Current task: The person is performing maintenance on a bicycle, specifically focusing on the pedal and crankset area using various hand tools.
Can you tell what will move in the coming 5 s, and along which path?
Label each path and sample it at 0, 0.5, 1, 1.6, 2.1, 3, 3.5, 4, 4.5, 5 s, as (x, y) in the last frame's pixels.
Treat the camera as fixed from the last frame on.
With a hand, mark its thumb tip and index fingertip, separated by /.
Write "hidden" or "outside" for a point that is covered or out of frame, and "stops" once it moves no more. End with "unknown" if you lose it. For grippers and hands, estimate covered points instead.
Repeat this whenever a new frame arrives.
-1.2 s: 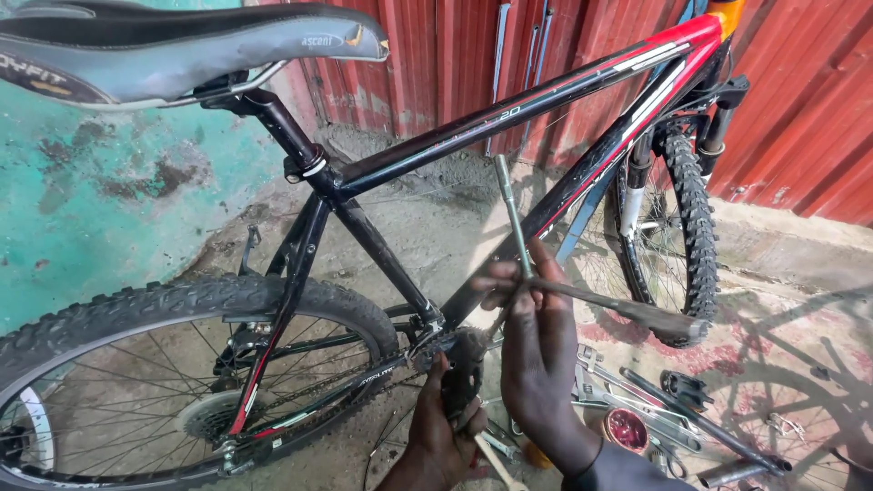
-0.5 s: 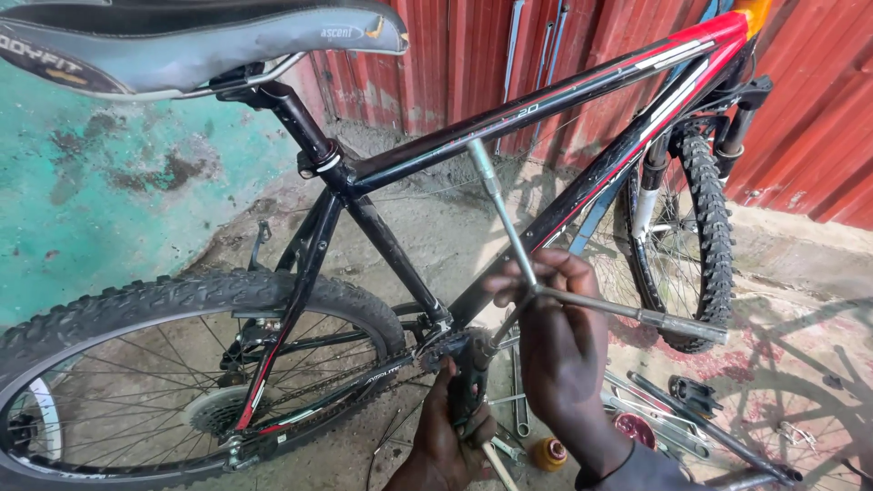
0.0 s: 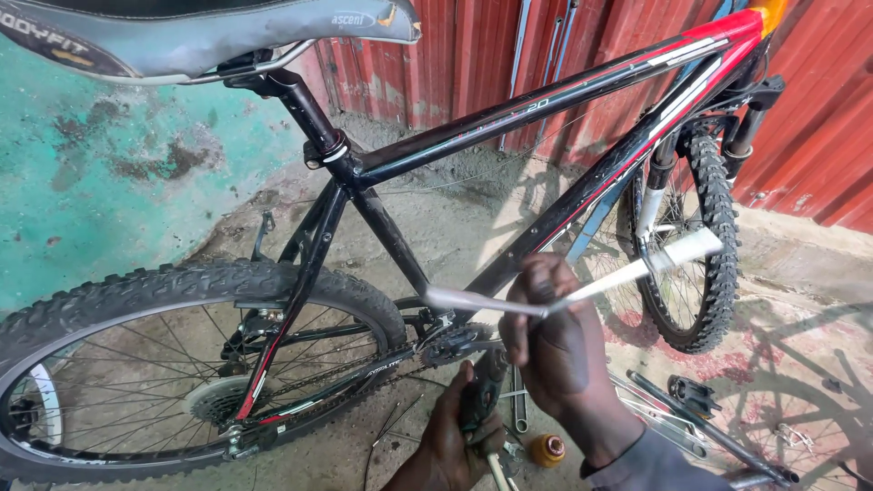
Y-shaped socket wrench: (546, 310) (529, 297) (538, 301) (549, 291) (558, 293) (586, 278) (593, 338) (514, 490) outside outside
silver open-end spanner: (496, 471) (495, 460) (498, 461) (499, 463) (496, 461) (498, 468) (446, 455) (441, 442) stops
black bicycle pedal: (482, 390) (466, 374) (472, 385) (475, 387) (467, 380) (468, 381) (415, 374) (418, 364) (429, 362) (432, 355)
left hand: (464, 363)/(491, 381) (437, 355)/(473, 365) (447, 359)/(477, 362) (449, 360)/(483, 359) (438, 355)/(474, 358) (436, 350)/(477, 346) (390, 348)/(417, 365) (383, 342)/(412, 356) (390, 342)/(414, 364) (389, 338)/(419, 352)
right hand: (540, 273)/(510, 262) (520, 311)/(554, 256) (538, 299)/(488, 248) (578, 266)/(563, 260) (571, 282)/(555, 274) (601, 264)/(599, 258) (621, 324)/(586, 317) (496, 488)/(509, 477) (496, 489)/(502, 485) outside

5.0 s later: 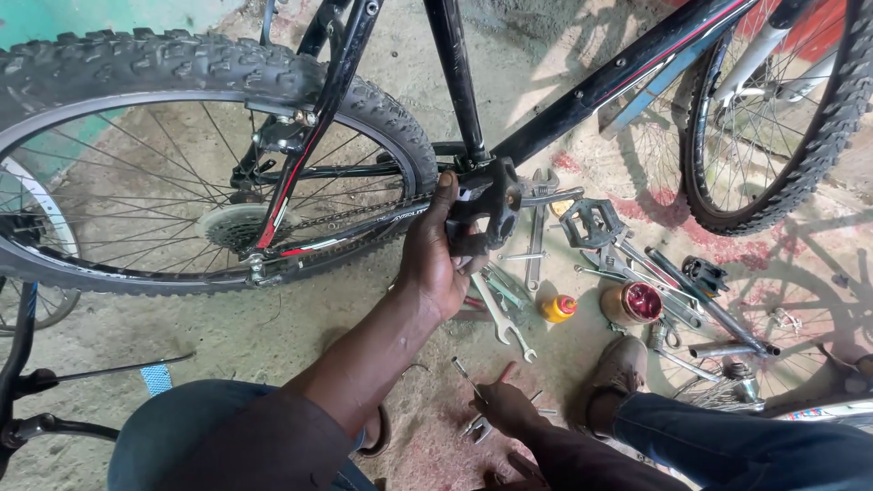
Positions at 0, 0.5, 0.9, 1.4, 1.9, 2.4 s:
Y-shaped socket wrench: (486, 402) (506, 395) (524, 384) (533, 377) (523, 373) (550, 395)
silver open-end spanner: (492, 306) (490, 303) (490, 303) (492, 301) (493, 305) (527, 319)
left hand: (439, 177)/(472, 200) (444, 172)/(469, 202) (444, 171)/(469, 197) (444, 170)/(471, 194) (444, 170)/(471, 190) (471, 144)/(507, 185)
right hand: (477, 403)/(484, 404) (488, 390)/(497, 397) (493, 374)/(502, 375) (506, 364)/(512, 366) (517, 380)/(512, 376) (557, 259)/(545, 254)

